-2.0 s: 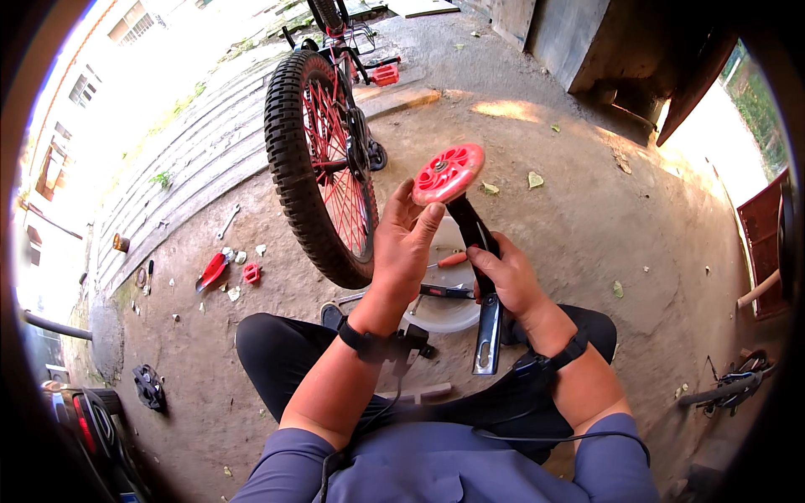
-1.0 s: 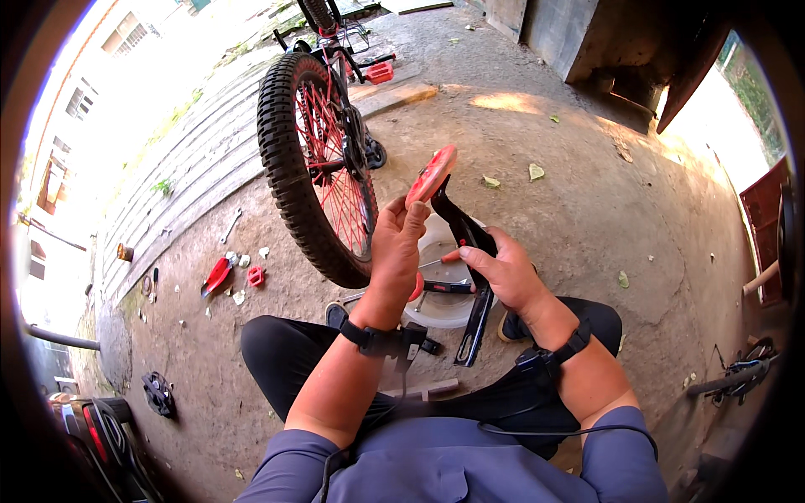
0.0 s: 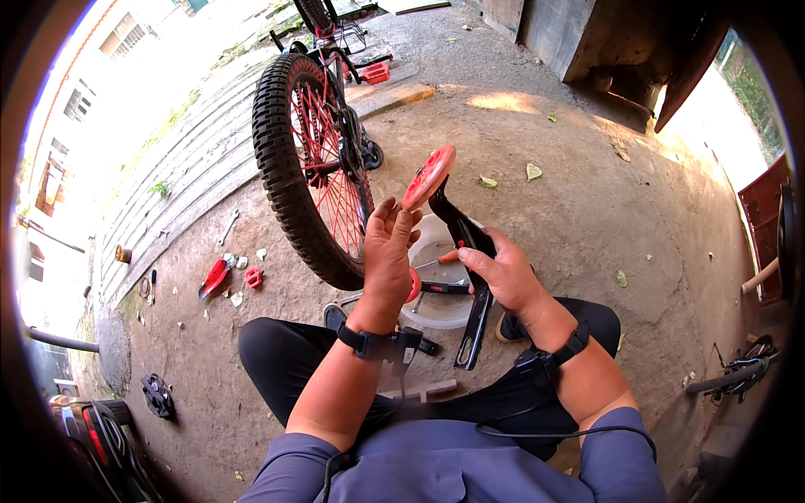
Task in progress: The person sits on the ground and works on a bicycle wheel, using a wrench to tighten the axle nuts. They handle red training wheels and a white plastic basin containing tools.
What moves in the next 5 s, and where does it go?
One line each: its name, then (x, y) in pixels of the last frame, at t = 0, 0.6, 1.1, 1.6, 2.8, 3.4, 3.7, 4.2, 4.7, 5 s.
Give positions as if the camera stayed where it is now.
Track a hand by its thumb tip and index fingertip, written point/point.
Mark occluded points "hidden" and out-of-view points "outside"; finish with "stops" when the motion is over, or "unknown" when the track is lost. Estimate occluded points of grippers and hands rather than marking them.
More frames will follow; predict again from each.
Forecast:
red training wheel with black bracket: (444, 207) (445, 207) (450, 209) (479, 226) (517, 216) (498, 222) (498, 213) (498, 207) (504, 216) (503, 215)
left hand: (402, 212)/(395, 199) (402, 211)/(396, 199) (405, 205)/(395, 184) (440, 217)/(418, 178) (408, 199)/(376, 165) (432, 225)/(414, 168) (490, 288)/(490, 227) (461, 261)/(463, 213) (419, 209)/(404, 159) (449, 235)/(444, 177)
right hand: (462, 250)/(462, 242) (463, 251)/(462, 240) (459, 261)/(455, 244) (454, 263)/(458, 247) (480, 262)/(479, 246) (473, 273)/(464, 253) (468, 277)/(466, 254) (466, 277)/(463, 254) (470, 270)/(469, 253) (470, 272)/(470, 251)

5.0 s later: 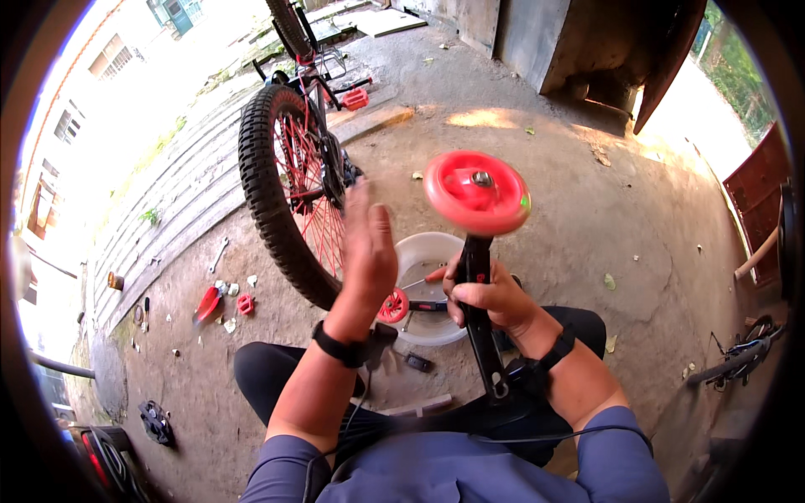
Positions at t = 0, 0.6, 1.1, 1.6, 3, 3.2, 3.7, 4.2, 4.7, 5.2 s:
red training wheel with black bracket: (478, 233) (476, 221) (488, 243) (481, 239) (475, 231) (475, 223) (477, 242) (450, 252) (447, 261) (452, 263)
small silver wrench: hidden hidden hidden hidden hidden hidden hidden hidden (378, 326) (403, 324)
left hand: (424, 256)/(416, 202) (441, 262)/(434, 205) (412, 225)/(412, 169) (400, 227)/(399, 176) (441, 321)/(446, 293) (434, 316)/(435, 296) (414, 334)/(411, 326) (408, 329)/(404, 327) (386, 327)/(379, 334) (380, 324)/(382, 321)
right hand: (450, 289)/(449, 269) (452, 289)/(449, 270) (467, 324)/(447, 302) (458, 302)/(443, 286) (450, 278)/(450, 263) (455, 263)/(459, 251) (475, 264)/(482, 261) (447, 265)/(449, 265) (441, 274)/(442, 271) (445, 273)/(447, 269)

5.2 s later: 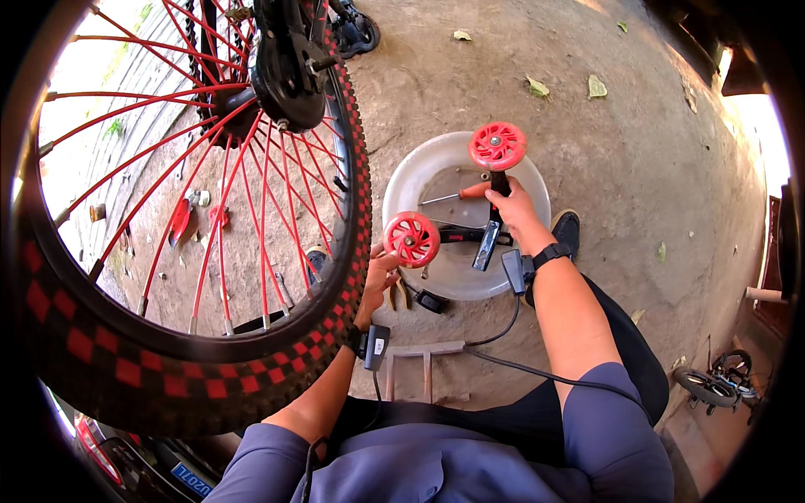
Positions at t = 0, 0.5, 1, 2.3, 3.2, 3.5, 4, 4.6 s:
red training wheel with black bracket: (498, 175) (496, 178) (496, 183) hidden (550, 462) stops
red training wheel with black bracket: (431, 236) (431, 236) (436, 215) outside outside (644, 493) (683, 484) (714, 450)
small silver wrench: (421, 268) (443, 262) stops
left hand: (389, 254)/(391, 246) (398, 241)/(405, 241) (405, 223)/(416, 222) outside outside outside unknown
right hand: (486, 191)/(489, 182) (485, 193)/(488, 183) (481, 196)/(482, 184) (492, 446)/(470, 383) (483, 434)/(491, 376) (507, 446)/(525, 395) (541, 449)/(551, 385) (557, 429)/(572, 381)

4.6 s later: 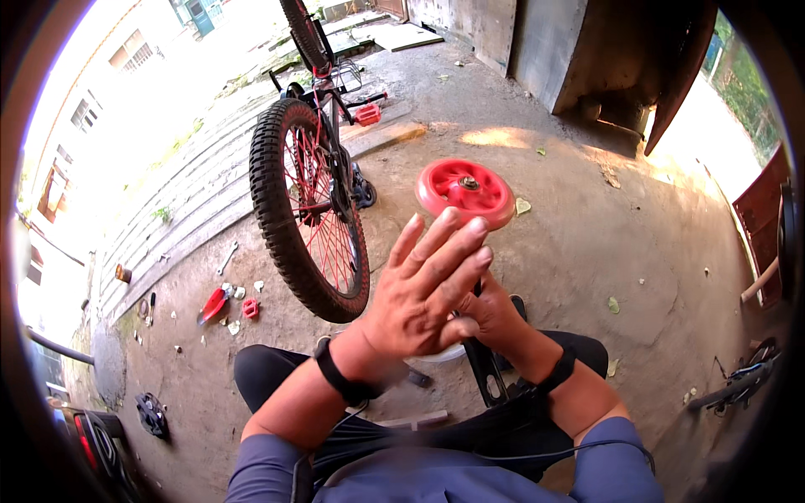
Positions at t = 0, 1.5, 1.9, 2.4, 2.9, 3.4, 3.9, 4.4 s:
red training wheel with black bracket: (470, 216) (481, 248) (471, 221) (461, 194) (479, 239) (472, 248) (476, 257) (467, 250)
left hand: (450, 272)/(445, 211) (410, 183)/(393, 132) (433, 198)/(430, 150) (457, 213)/(455, 158) (428, 191)/(414, 135) (429, 200)/(415, 147) (371, 180)/(356, 154) (402, 233)/(379, 196)

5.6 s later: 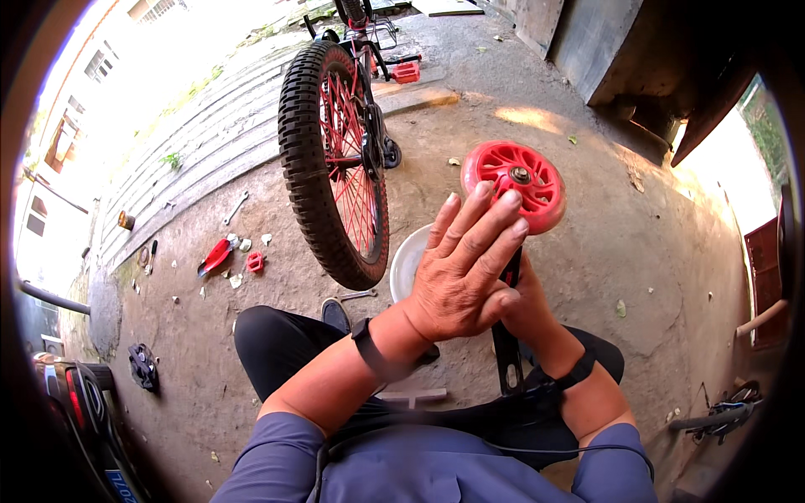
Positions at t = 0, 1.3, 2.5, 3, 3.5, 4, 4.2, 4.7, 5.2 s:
red training wheel with black bracket: (513, 226) (535, 210) (521, 204) (517, 203) (515, 202) (513, 201) (513, 200) (502, 203) (499, 202)
left hand: (500, 263)/(494, 198) (329, 214)/(298, 193) (364, 275)/(339, 258) (366, 280)/(343, 258) (365, 278)/(346, 258) (366, 276)/(347, 256) (366, 275)/(347, 256) (325, 245)/(315, 222) (338, 248)/(325, 225)
right hand: (484, 273)/(485, 237) (500, 249)/(505, 234) (489, 242)/(489, 243) (485, 242)/(486, 243) (483, 242)/(485, 244) (483, 242)/(484, 242) (481, 243)/(484, 240) (475, 247)/(480, 240) (470, 246)/(476, 237)

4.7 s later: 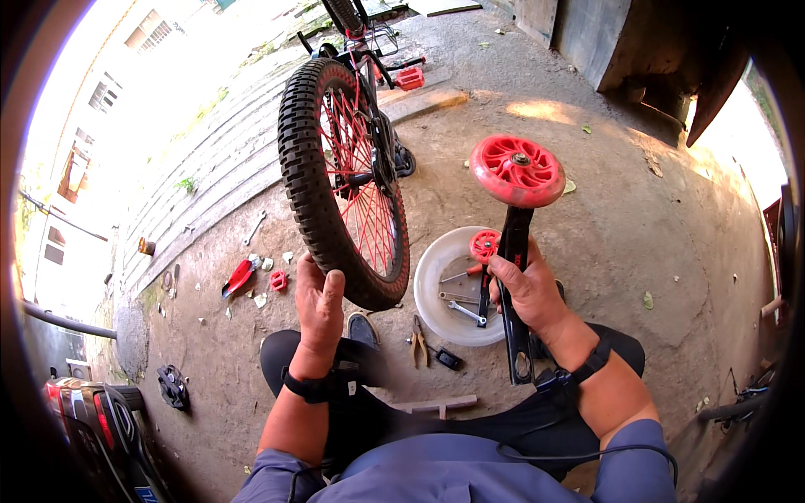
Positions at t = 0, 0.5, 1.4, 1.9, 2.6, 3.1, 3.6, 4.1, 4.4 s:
left hand: (339, 272)/(328, 246) (353, 274)/(338, 249) (358, 267)/(340, 249) (357, 266)/(340, 248) (364, 266)/(344, 247) stops
right hand: (493, 261)/(499, 252) (488, 260)/(494, 249) (488, 258)/(493, 249) (488, 258)/(492, 250) (487, 256)/(490, 242) (485, 255)/(484, 242) stops

